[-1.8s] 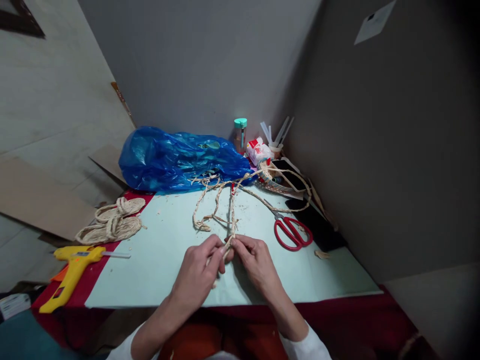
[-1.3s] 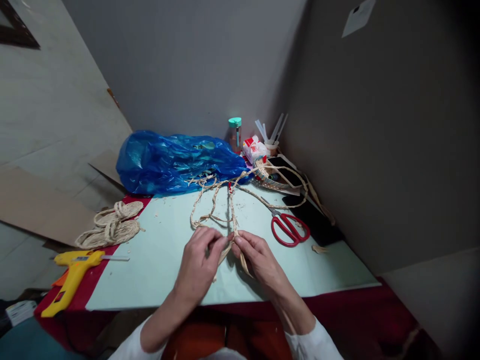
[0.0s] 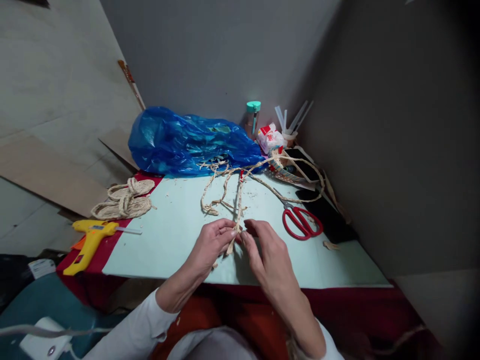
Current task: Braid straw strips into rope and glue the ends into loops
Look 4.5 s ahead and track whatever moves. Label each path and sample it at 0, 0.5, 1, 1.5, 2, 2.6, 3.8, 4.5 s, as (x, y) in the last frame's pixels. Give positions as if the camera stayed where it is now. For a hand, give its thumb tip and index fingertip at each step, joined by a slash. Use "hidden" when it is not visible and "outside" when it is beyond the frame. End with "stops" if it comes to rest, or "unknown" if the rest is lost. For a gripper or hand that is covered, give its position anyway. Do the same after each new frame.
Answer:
left hand: (240, 231)/(238, 230) (230, 233)/(227, 243) (239, 241)/(237, 254) (243, 231)/(239, 226) (243, 236)/(238, 234) (244, 237)/(238, 242) (241, 253)/(245, 260) (247, 240)/(246, 241)
right hand: (243, 235)/(239, 230) (236, 228)/(236, 245) (243, 229)/(234, 233) (240, 235)/(228, 227) (245, 243)/(240, 241) (250, 259)/(236, 249) (243, 238)/(238, 247) (248, 243)/(240, 253)

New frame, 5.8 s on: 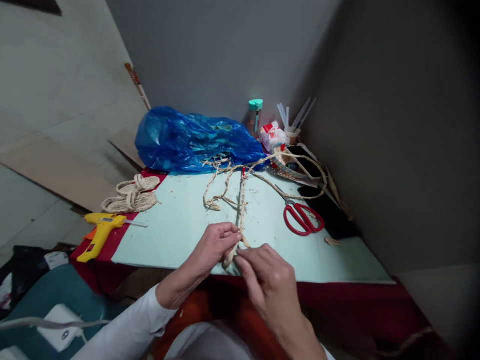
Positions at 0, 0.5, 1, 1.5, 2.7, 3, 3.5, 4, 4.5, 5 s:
left hand: (247, 235)/(241, 241) (236, 240)/(240, 248) (241, 262)/(245, 255) (243, 245)/(242, 250) (244, 236)/(246, 240) (244, 236)/(246, 235) (235, 242)/(233, 254) (244, 261)/(249, 254) (244, 243)/(241, 239) (240, 245)/(234, 252)
right hand: (246, 255)/(239, 250) (240, 236)/(239, 242) (247, 243)/(248, 238) (245, 239)/(242, 233) (245, 254)/(238, 252) (241, 232)/(233, 234) (241, 239)/(240, 250) (246, 237)/(243, 243) (244, 247)/(242, 244) (248, 254)/(243, 266)

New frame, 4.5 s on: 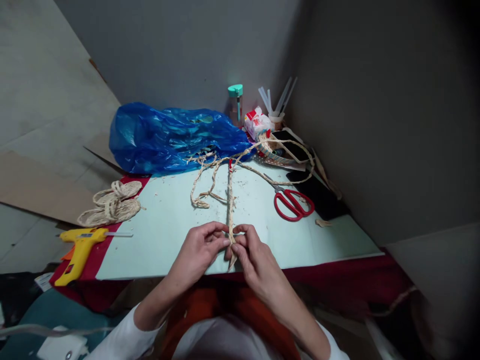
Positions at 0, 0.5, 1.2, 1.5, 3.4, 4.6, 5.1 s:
short braided straw rope: (230, 207) (229, 205) (224, 206) (223, 200) (231, 206) (229, 137) (231, 142)
left hand: (234, 239)/(231, 235) (230, 241)/(225, 249) (227, 234)/(222, 242) (226, 233)/(221, 242) (232, 234)/(226, 247) (224, 148)/(222, 152) (230, 154)/(229, 157)
right hand: (234, 243)/(232, 240) (238, 249)/(234, 263) (234, 255)/(224, 246) (223, 238)/(224, 242) (227, 164)/(230, 168) (231, 155)/(230, 158) (230, 164)/(230, 162)

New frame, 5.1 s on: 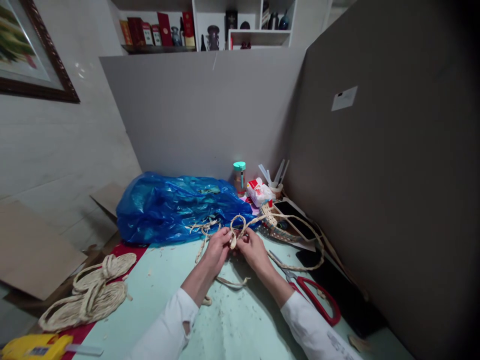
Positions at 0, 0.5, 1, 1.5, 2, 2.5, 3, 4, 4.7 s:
short braided straw rope: (238, 217) (226, 213) (218, 233) (232, 234) (235, 236) (233, 240) stops
left hand: (237, 232)/(236, 233) (215, 225)/(216, 223) (202, 219)/(199, 223) (238, 238)/(240, 234) (237, 238)/(240, 236) (235, 235)/(236, 234) (237, 234)/(235, 237) (232, 230)/(233, 228) (234, 231)/(234, 236)
right hand: (236, 239)/(235, 236) (242, 238)/(244, 237) (243, 227)/(244, 232) (239, 233)/(236, 235) (240, 234)/(240, 238) (237, 231)/(237, 237) (237, 237)/(234, 239) stops

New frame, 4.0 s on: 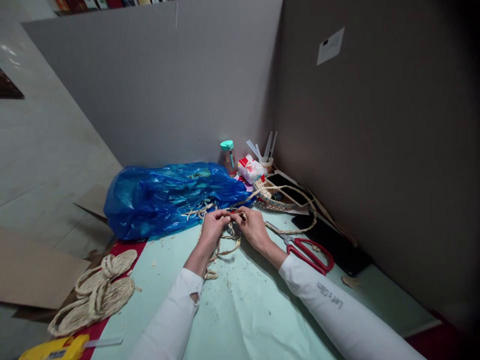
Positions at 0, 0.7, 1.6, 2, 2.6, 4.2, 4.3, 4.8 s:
short braided straw rope: (231, 223) (232, 222) (233, 221) (233, 221) (235, 213) (230, 216) (231, 215) (232, 212)
left hand: (229, 210)/(229, 208) (231, 210)/(231, 215) (236, 217)/(233, 218) (232, 212)/(232, 212) (235, 217)/(235, 216) (228, 218)/(230, 218) (230, 214)/(229, 216) unknown
right hand: (234, 214)/(232, 218) (235, 213)/(232, 215) (233, 207)/(234, 211) (235, 215)/(234, 213) (237, 212)/(237, 207) stops

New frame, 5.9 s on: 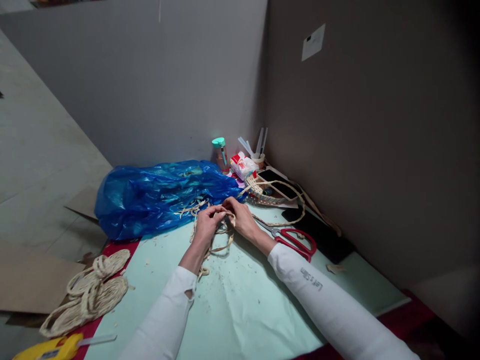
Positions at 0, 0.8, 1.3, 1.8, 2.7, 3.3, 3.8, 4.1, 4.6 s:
short braided straw rope: (227, 214) (225, 213) (224, 212) (224, 214) (224, 211) (224, 210) (222, 209) (219, 206) (222, 208)
left hand: (226, 213)/(226, 212) (223, 214)/(225, 214) (221, 212)/(225, 210) (221, 214)/(227, 210) (219, 213)/(224, 209) (218, 213)/(225, 209) (219, 210)/(219, 211) (220, 209)/(215, 207) (223, 209)/(221, 208)
right hand: (227, 214)/(222, 208) (228, 206)/(225, 207) (231, 213)/(220, 207) (232, 217)/(219, 215) (227, 210)/(220, 211) (231, 210)/(221, 210) (223, 214)/(218, 216) (223, 215)/(219, 219) (226, 210)/(223, 213)

